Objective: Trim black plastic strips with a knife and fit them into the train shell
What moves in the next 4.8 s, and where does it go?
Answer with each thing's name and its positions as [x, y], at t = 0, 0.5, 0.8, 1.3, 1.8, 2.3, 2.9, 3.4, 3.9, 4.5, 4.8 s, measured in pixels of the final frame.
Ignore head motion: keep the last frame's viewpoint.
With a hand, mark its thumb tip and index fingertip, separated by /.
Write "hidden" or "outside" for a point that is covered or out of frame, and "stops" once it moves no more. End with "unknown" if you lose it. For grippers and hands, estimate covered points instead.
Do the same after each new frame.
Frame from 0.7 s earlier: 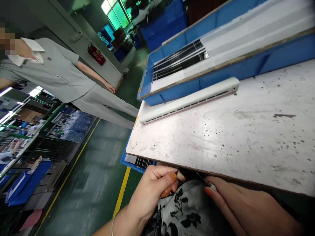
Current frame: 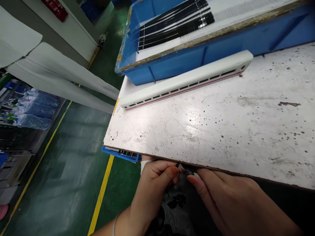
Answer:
long black plastic strip: [177, 167] [178, 166] [179, 166] [179, 166] [180, 166] [179, 165] [172, 165] [176, 180] outside outside [94, 230]
white-handled utility knife: [194, 174] [194, 173] [194, 173] [196, 173] [195, 173] [192, 172] [190, 172] [206, 190] outside outside outside
left hand: [181, 166]/[176, 185] [180, 166]/[175, 184] [180, 167]/[173, 184] [180, 166]/[174, 184] [180, 166]/[175, 184] [180, 165]/[175, 185] [174, 160]/[183, 176] [172, 177]/[167, 211] [179, 226]/outside outside [176, 209]/[183, 211]
right hand: [195, 178]/[201, 195] [192, 176]/[203, 193] [190, 175]/[206, 198] [189, 177]/[203, 198] [188, 177]/[208, 200] [179, 175]/[200, 188] [190, 173]/[201, 195] [182, 185]/[178, 179] [185, 223]/[190, 218] [209, 224]/[201, 201] [233, 223]/[200, 188]

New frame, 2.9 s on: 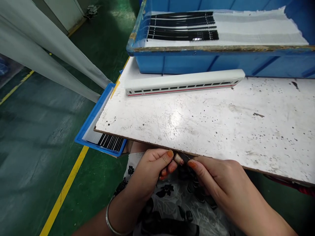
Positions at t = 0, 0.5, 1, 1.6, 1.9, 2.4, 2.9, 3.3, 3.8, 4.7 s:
long black plastic strip: [174, 154] [180, 165] outside [80, 231] [95, 216] [186, 158] [184, 158] stops
white-handled utility knife: [189, 160] [208, 172] [241, 216] [250, 216] [242, 215] [209, 169] [203, 164] [201, 163] [198, 164] [201, 164]
left hand: [178, 149]/[182, 164] [178, 163]/[170, 193] [198, 197]/[193, 216] [191, 207]/[193, 213] [189, 186]/[189, 190] [191, 159]/[190, 173] [187, 159]/[180, 176] [185, 160]/[180, 175] [185, 160]/[179, 175] [186, 154]/[190, 167]
right hand: [190, 161]/[196, 179] [186, 169]/[183, 164] [206, 193]/[200, 193] [221, 192]/[205, 180] [237, 190]/[204, 170] [211, 171]/[206, 177] [206, 165]/[202, 179] [206, 164]/[200, 179] [204, 168]/[196, 179] [205, 164]/[206, 182]

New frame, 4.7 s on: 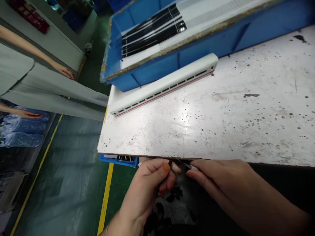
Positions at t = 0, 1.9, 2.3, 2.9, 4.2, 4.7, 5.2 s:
long black plastic strip: [170, 163] hidden outside [170, 164] stops
white-handled utility knife: [191, 168] hidden [185, 180] [191, 167] [183, 167] stops

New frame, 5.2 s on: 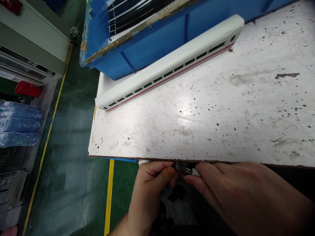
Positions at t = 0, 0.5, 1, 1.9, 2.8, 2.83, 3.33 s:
long black plastic strip: [174, 165] [174, 165] [174, 165] [174, 165] [174, 165] [174, 165] [167, 180]
left hand: [177, 167]/[172, 187] [177, 167]/[171, 188] [177, 167]/[171, 188] [176, 167]/[171, 187] [177, 166]/[171, 187] [177, 166]/[171, 187] [168, 178]/[181, 190]
right hand: [195, 177]/[201, 196] [196, 176]/[203, 196] [196, 176]/[204, 197] [197, 177]/[202, 195] [200, 181]/[200, 193] [198, 180]/[199, 192] [190, 183]/[213, 193]

